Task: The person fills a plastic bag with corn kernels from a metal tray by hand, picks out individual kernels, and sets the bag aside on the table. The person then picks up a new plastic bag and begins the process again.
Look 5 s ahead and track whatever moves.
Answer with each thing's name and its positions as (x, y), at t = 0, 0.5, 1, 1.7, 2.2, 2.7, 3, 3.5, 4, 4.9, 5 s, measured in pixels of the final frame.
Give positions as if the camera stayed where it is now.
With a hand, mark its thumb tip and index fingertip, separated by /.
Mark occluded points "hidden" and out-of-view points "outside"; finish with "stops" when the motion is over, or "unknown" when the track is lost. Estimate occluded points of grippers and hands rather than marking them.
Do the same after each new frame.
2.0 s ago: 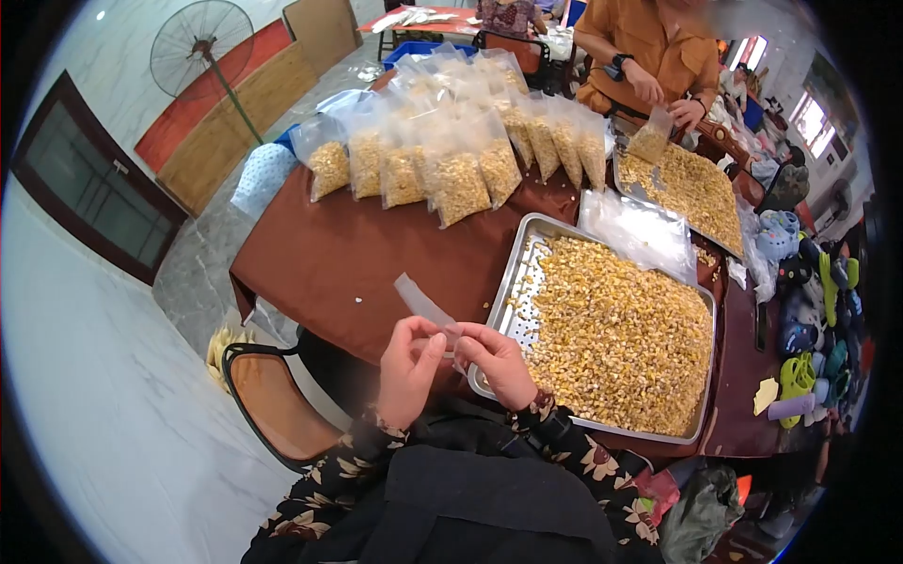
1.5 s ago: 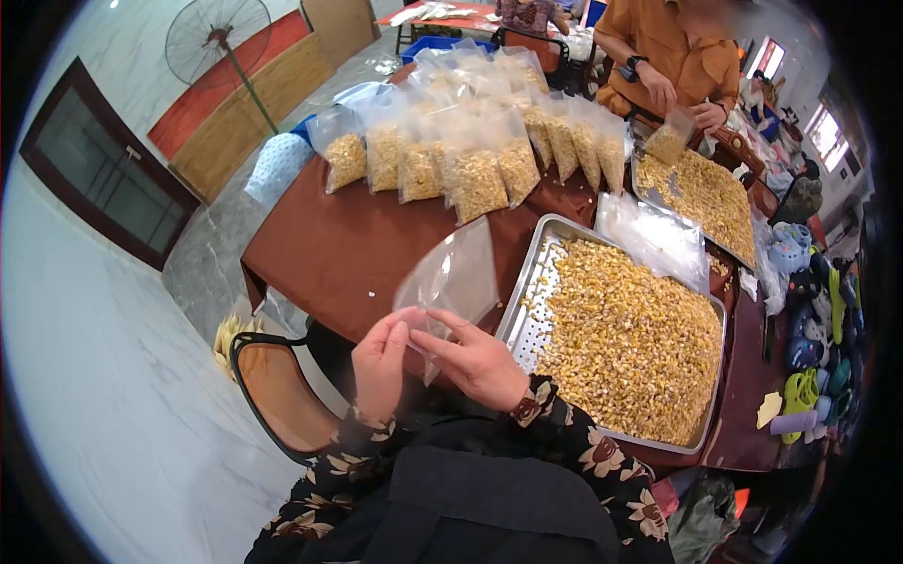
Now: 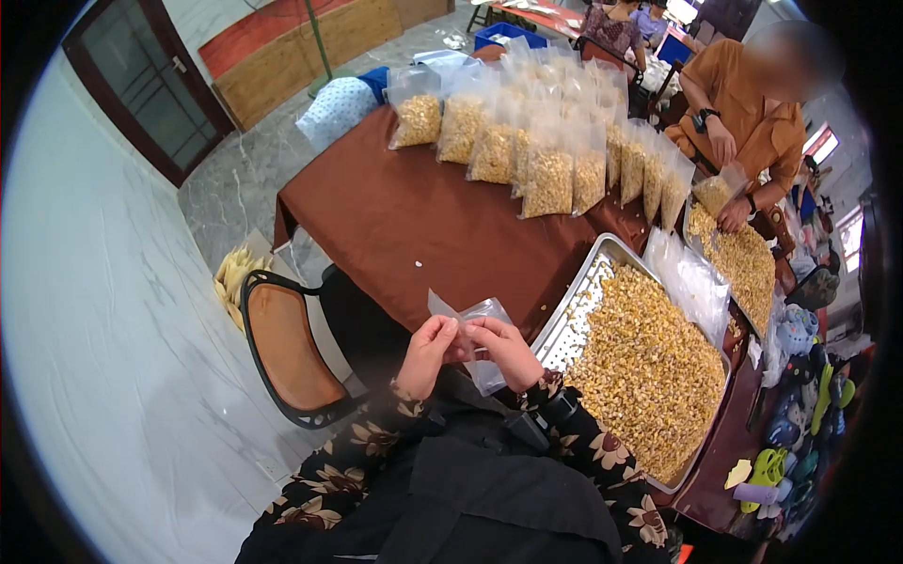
clear plastic bag: (477, 333) (475, 334) (481, 338) (496, 269) (513, 290) (521, 301) (508, 292) (517, 296) (538, 310) (567, 331) (567, 321)
left hand: (452, 321)/(461, 331) (455, 324)/(458, 335) (461, 331)/(459, 341) (457, 308)/(446, 291) (513, 319)/(502, 317) (535, 353)/(532, 348) (526, 354)/(542, 352) (513, 334)/(523, 325) (537, 342)/(552, 341) (563, 359)/(590, 331) (566, 354)/(595, 326)
right hand: (471, 326)/(460, 329) (473, 329)/(459, 333) (467, 341)/(456, 343) (502, 323)/(509, 322) (517, 326)/(522, 317) (511, 329)/(504, 306) (497, 329)/(490, 302) (499, 336)/(494, 318) (565, 346)/(577, 338) (581, 364)/(587, 337) (583, 361)/(592, 334)

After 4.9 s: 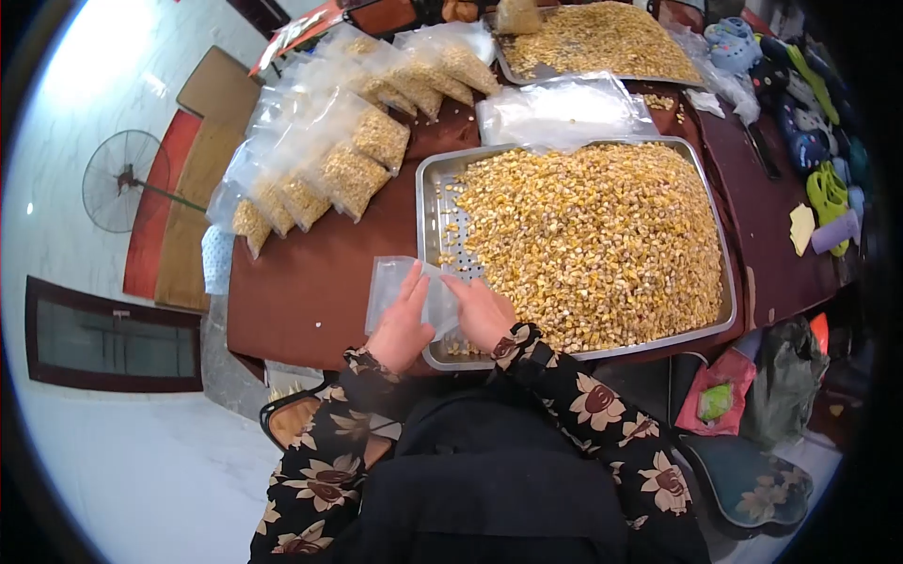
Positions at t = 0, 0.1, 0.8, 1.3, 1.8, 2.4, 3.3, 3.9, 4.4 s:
clear plastic bag: (409, 296) (405, 287) (402, 263) (401, 263) (388, 271) (388, 267) (390, 270) (365, 265) (391, 263)
left hand: (421, 325)/(426, 279) (428, 315)/(433, 267) (447, 297)/(451, 243) (454, 294)/(452, 238) (434, 293)/(427, 233) (432, 287)/(424, 233) (435, 289)/(428, 232) (392, 286)/(384, 228) (438, 283)/(431, 228)
right hand: (463, 307)/(446, 279) (463, 302)/(449, 272) (552, 286)/(565, 252) (468, 261)/(465, 265) (434, 260)/(436, 255) (531, 220)/(536, 188) (440, 256)/(442, 255) (490, 238)/(492, 228) (531, 252)/(533, 218)

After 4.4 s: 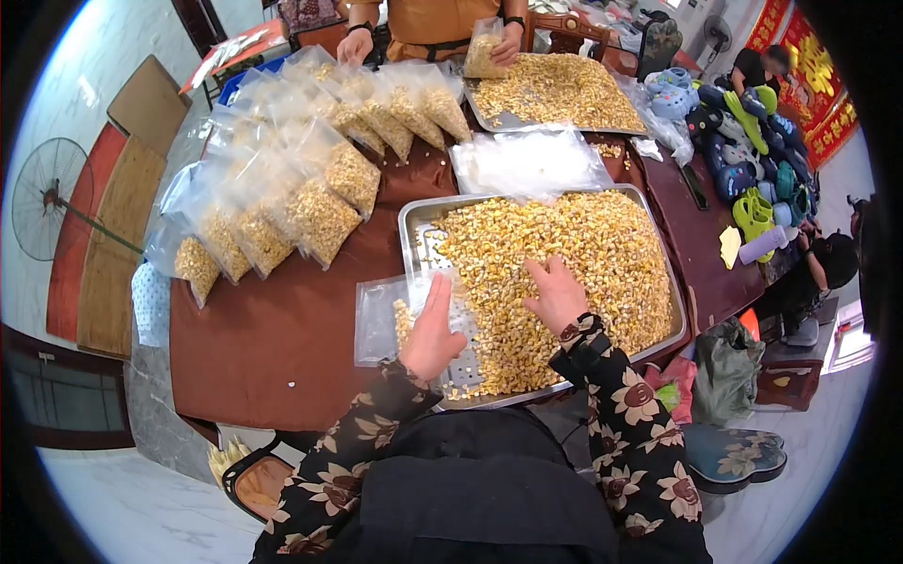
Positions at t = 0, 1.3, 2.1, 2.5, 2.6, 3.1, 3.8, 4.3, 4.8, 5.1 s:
clear plastic bag: (402, 319) hidden (400, 324) (401, 325) (402, 325) (403, 326) (397, 327) (398, 328) (399, 337) (397, 339)
right hand: (531, 297)/(533, 266) (522, 310)/(515, 281) (466, 302)/(455, 300) (491, 302)/(480, 298) (506, 305)/(502, 293) (520, 320)/(520, 307) (455, 309)/(450, 313) (486, 327)/(472, 308) (485, 336)/(484, 333) (459, 323)/(453, 324)

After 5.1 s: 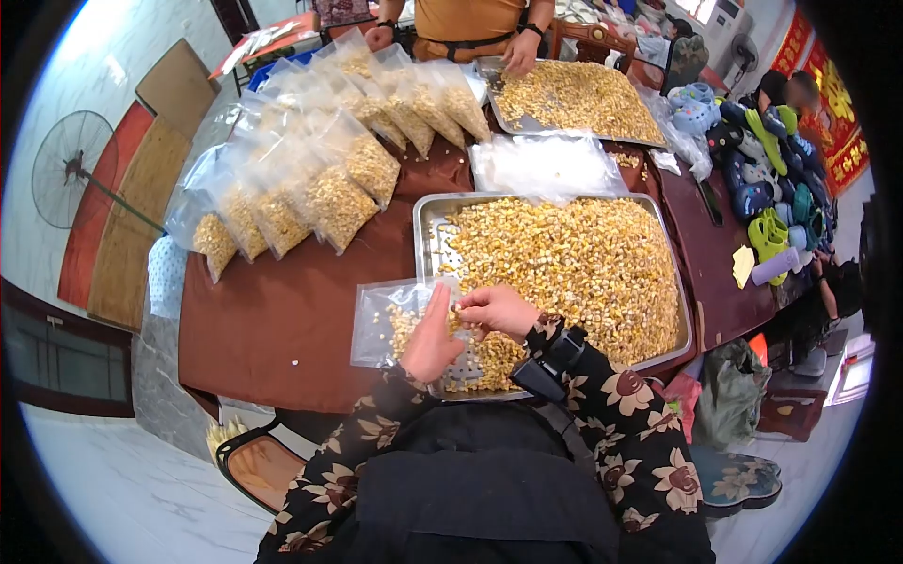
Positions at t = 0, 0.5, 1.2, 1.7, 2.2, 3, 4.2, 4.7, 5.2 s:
right hand: (462, 312)/(456, 313) (486, 319)/(482, 306) (533, 354)/(540, 309) (508, 306)/(504, 304) (461, 310)/(450, 305) (497, 323)/(495, 316) (500, 339)/(491, 327) (471, 324)/(462, 315) (470, 312)/(465, 307)

